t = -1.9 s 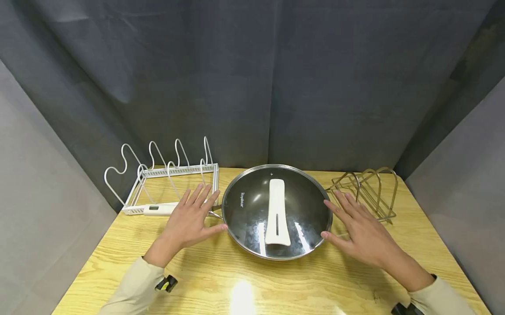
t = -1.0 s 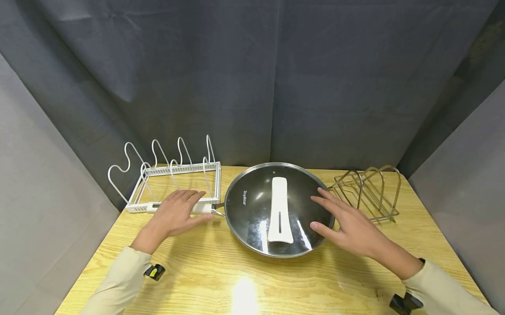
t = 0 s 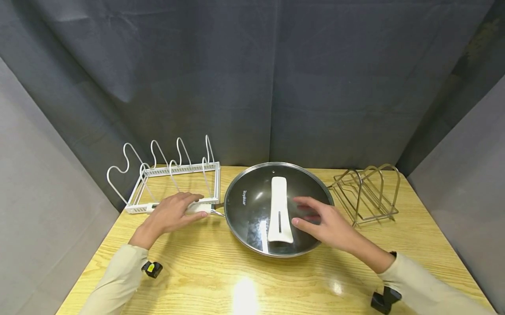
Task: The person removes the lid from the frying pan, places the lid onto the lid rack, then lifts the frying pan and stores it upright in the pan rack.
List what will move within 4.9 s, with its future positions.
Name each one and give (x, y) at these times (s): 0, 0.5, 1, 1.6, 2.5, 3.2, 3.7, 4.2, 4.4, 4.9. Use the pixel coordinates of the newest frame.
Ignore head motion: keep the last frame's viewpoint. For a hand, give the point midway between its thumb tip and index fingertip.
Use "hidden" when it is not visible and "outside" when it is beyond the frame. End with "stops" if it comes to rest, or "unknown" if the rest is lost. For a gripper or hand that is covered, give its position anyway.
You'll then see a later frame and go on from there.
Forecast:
right hand: (299, 208) (294, 208) (294, 206) (288, 212) (276, 219) stops

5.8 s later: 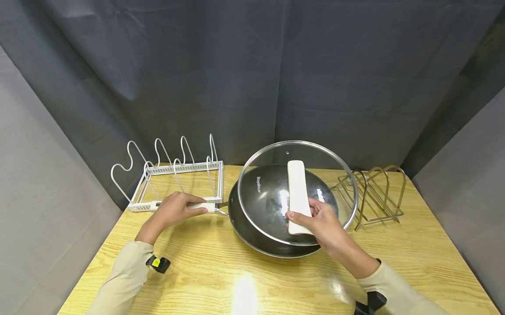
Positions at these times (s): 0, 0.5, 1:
glass lid with white handle: (297, 193) (310, 186) (332, 177)
left hand: (216, 205) (216, 203) (220, 192)
right hand: (296, 208) (307, 201) (326, 195)

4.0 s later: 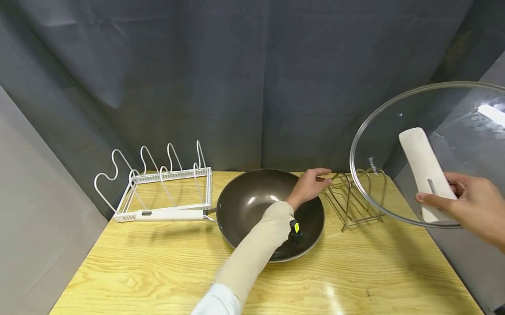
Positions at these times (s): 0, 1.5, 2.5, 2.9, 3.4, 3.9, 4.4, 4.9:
glass lid with white handle: (442, 156) (421, 161) (405, 164) (400, 166) (398, 166) (394, 166) (392, 166) (389, 165)
right hand: (424, 187) (401, 193) (387, 197) (386, 197) (384, 199) (381, 199) stops

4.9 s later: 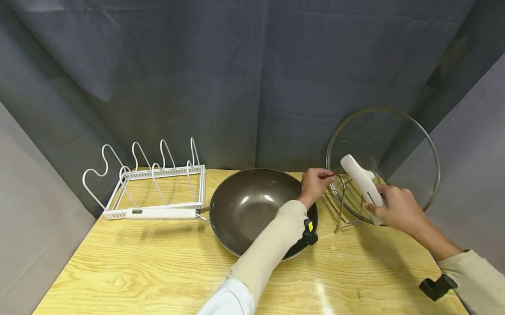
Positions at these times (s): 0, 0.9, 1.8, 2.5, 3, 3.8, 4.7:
glass lid with white handle: (383, 167) (378, 167) (376, 168) (371, 169) (367, 169) (361, 171) (360, 173)
right hand: (372, 199) (369, 198) (367, 198) (363, 200) (362, 201) (358, 202) (357, 204)

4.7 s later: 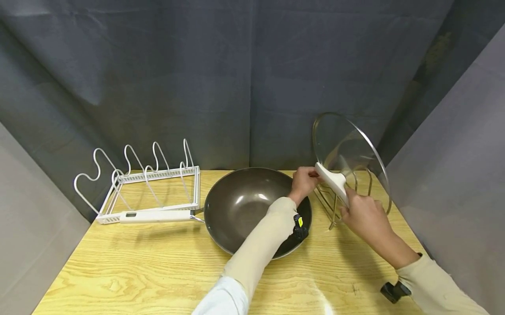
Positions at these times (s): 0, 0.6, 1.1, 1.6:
left hand: (328, 177) (317, 167) (301, 166) (275, 176)
right hand: (349, 200) (351, 197) (339, 199) (326, 201)

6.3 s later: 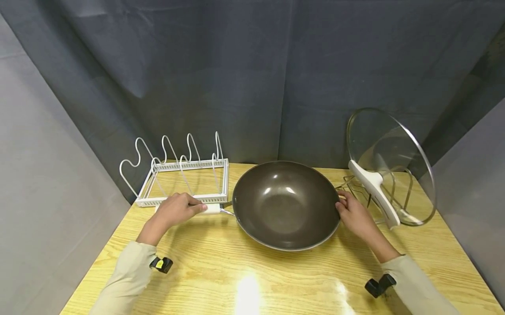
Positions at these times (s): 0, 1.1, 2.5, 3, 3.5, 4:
dark frying pan with white handle: (287, 206) (284, 199) (282, 194) stops
left hand: (215, 205) (213, 216) (217, 227) (222, 229) (226, 233) (230, 238)
right hand: (341, 195) (334, 182) (326, 171) (324, 167) (320, 163) (316, 160)

